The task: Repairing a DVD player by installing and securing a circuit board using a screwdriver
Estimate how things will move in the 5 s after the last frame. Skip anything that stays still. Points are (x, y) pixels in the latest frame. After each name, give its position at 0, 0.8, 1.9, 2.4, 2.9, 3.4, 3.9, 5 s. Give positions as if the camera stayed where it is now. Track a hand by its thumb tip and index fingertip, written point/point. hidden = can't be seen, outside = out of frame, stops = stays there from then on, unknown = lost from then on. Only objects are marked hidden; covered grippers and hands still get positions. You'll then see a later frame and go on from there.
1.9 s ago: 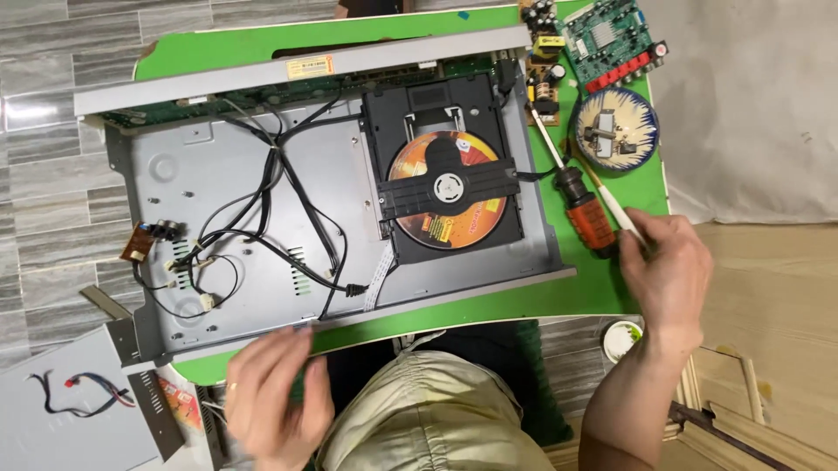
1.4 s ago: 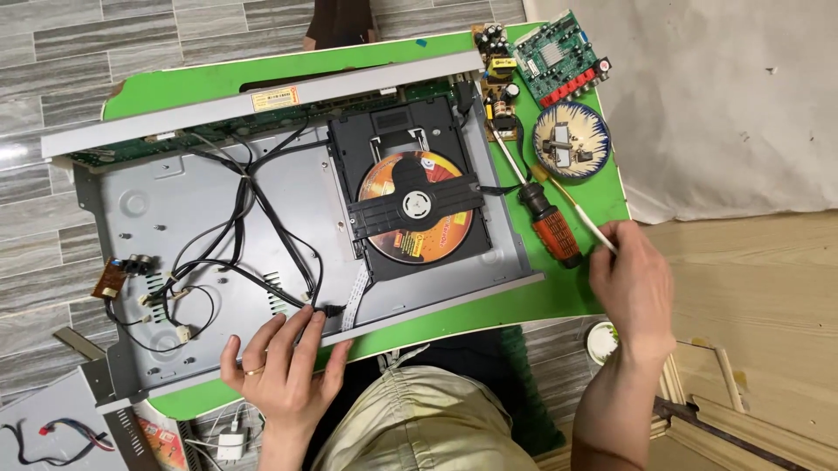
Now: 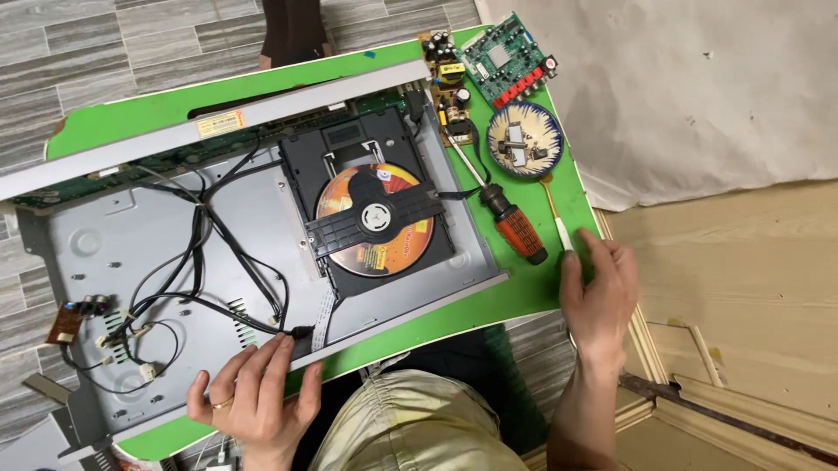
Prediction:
red and black screwdriver: (495, 201) (554, 248) (498, 243) stops
black flat cable with white connector: (477, 186) (477, 186) (477, 186) (477, 189) (476, 176) (478, 162) (482, 202) (499, 212)
left hand: (314, 353)/(290, 339) (314, 355)/(288, 343) (296, 373)/(275, 357) (260, 367)/(259, 359) stops
right hand: (566, 258)/(577, 235) (577, 300)/(581, 268) (530, 285)/(541, 252) (497, 196)/(484, 181) (485, 173)/(480, 170) (484, 158)/(525, 111) (505, 179)/(489, 164) (551, 184)/(537, 183)

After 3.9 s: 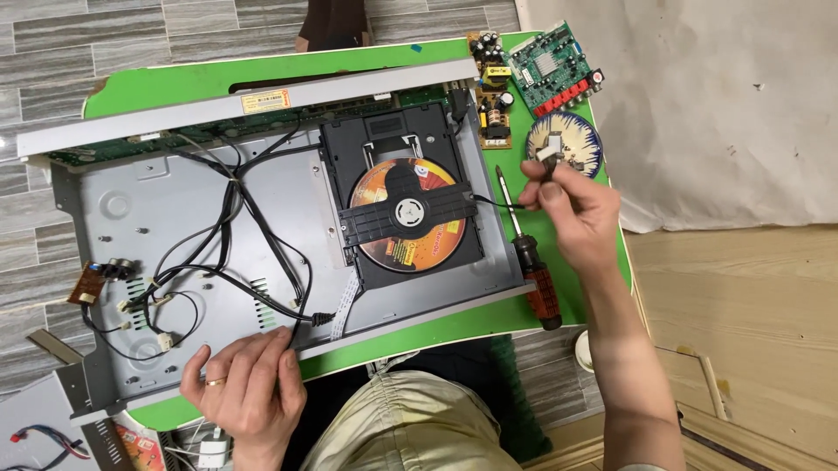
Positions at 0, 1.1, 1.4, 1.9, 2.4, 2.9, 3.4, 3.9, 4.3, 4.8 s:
black flat cable with white connector: (522, 205) (538, 217) (525, 230) (532, 235) (528, 227) (525, 218) (529, 214) (532, 230) (499, 242) (492, 267)
left hand: (285, 341)/(287, 333) (286, 344)/(287, 335) (290, 344)/(291, 335) (293, 345)/(294, 337) (338, 314)/(317, 295) (392, 301)/(354, 221) (390, 307)/(349, 234) (272, 324)/(242, 299) (246, 333)/(223, 313) (167, 353)/(148, 335)
right hand: (546, 186)/(531, 169) (590, 197)/(576, 194) (575, 204)/(557, 205) (590, 216)/(576, 226) (582, 218)/(567, 210) (566, 233)/(554, 220) (577, 220)/(560, 204) (577, 242)/(563, 221) (525, 270)/(516, 249) (499, 307)/(494, 285)

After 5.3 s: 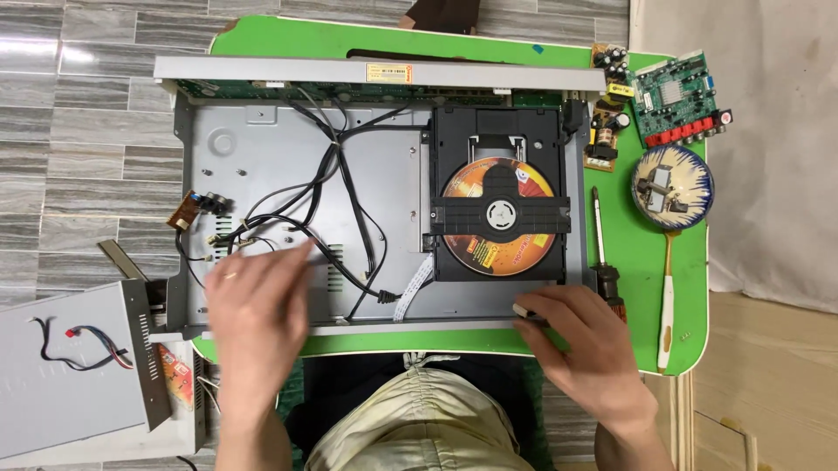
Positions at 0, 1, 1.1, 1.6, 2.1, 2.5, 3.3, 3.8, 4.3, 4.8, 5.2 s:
black flat cable with white connector: (560, 277) (580, 296) stops
green circuit board with red jacks: (677, 99) (677, 99) (677, 99) (677, 99) (677, 99) (677, 99) (722, 52) (740, 141) (570, 264) (520, 258) (502, 258)
left hand: (297, 265)/(298, 237) (372, 271)/(362, 249) (374, 276)/(366, 252) (388, 297)/(380, 282) (459, 330)/(424, 304) (456, 325)/(426, 309) (455, 325)/(423, 314) (537, 318)/(523, 226) (553, 280)/(590, 252) (567, 305)/(567, 229) (544, 298)/(546, 209)
right hand: (519, 327)/(522, 302) (581, 312)/(590, 286) (600, 310)/(608, 285) (705, 312)/(714, 293) (745, 277)/(752, 261) (778, 117)/(767, 115) (789, 51)/(768, 61) outside (730, 305)/(721, 236) (672, 294)/(719, 230) (662, 289)/(706, 227)

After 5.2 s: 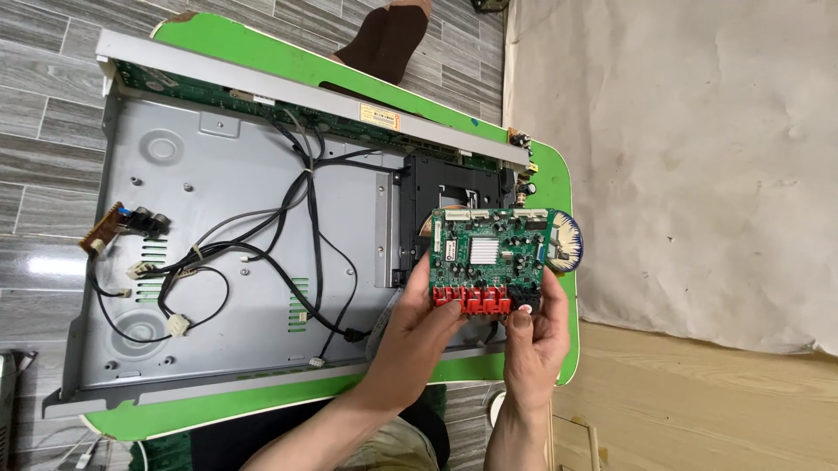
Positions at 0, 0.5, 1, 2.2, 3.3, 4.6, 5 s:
green circuit board with red jacks: (488, 259) (491, 258) (481, 256) (456, 249) (478, 321) (401, 294) (428, 271)
left hand: (459, 312)/(457, 242) (457, 310)/(450, 235) (453, 304)/(444, 232) (433, 289)/(423, 223) (440, 330)/(444, 325) (382, 295)/(382, 230) (379, 293)/(372, 226)
right hand: (522, 309)/(541, 268) (516, 309)/(536, 269) (511, 307)/(529, 266) (499, 302)/(521, 263) (477, 317)/(509, 297) (453, 333)/(492, 266) (435, 332)/(450, 294)

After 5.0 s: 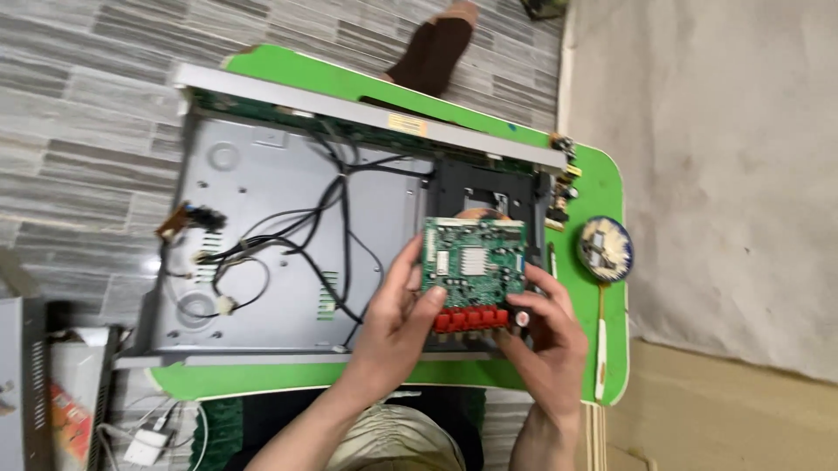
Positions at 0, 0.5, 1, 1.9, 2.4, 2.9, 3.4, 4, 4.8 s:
white and amber toothbrush: (601, 338) (601, 338) (601, 338) (601, 338) (624, 344) (686, 413) (682, 391) (675, 391) (670, 368)
green circuit board with red jacks: (477, 272) (513, 279) (655, 187) (594, 253) (546, 276) (580, 276) (608, 308) (598, 290) (604, 330)
left hand: (438, 296)/(431, 233) (453, 315)/(440, 241) (459, 364)/(459, 334) (498, 350)/(503, 268) (524, 301)/(527, 262) (566, 301)/(563, 279) (576, 321)/(585, 327) (577, 318)/(585, 298) (569, 341)/(579, 333)
right hand: (497, 337)/(511, 299) (529, 349)/(550, 306) (653, 232)/(668, 211) (619, 314)/(645, 280) (574, 361)/(597, 352) (633, 418)/(627, 392) (608, 398)/(611, 384) (630, 411)/(640, 389) (632, 387)/(640, 374)

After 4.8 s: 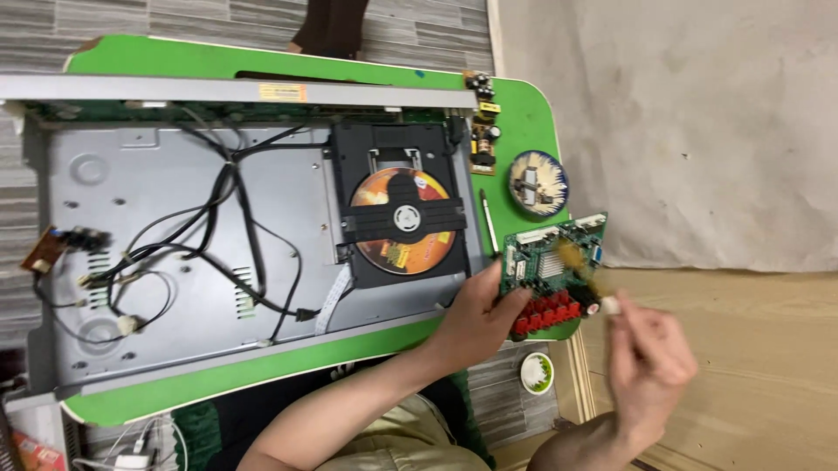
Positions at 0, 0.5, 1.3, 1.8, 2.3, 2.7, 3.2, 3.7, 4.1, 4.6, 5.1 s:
white and amber toothbrush: (610, 305) (630, 325) (603, 333) (646, 337) (638, 348) (599, 333) (629, 325) (628, 281) (646, 345) (626, 290) (558, 294)
green circuit board with red jacks: (554, 272) (537, 255) (566, 304) (539, 282) (527, 260) (533, 249) (522, 240) (536, 272) (543, 292) (530, 301) (341, 224)
left hand: (520, 291)/(531, 280) (511, 288)/(519, 275) (518, 321)/(530, 303) (509, 306)/(531, 280) (502, 287)/(518, 251) (491, 278)/(507, 275) (496, 273)/(512, 250) (504, 295)/(525, 267) (512, 309)/(533, 294) (495, 316)/(520, 314) (329, 261)/(322, 253)
right hand: (606, 318)/(610, 304) (641, 331)/(651, 312) (610, 339)/(615, 327) (633, 354)/(636, 339) (633, 357)/(641, 339) (594, 337)/(599, 330) (624, 330)/(639, 319) (616, 293)/(620, 284) (649, 361)/(642, 335) (624, 312)/(625, 284) (564, 315)/(564, 298)

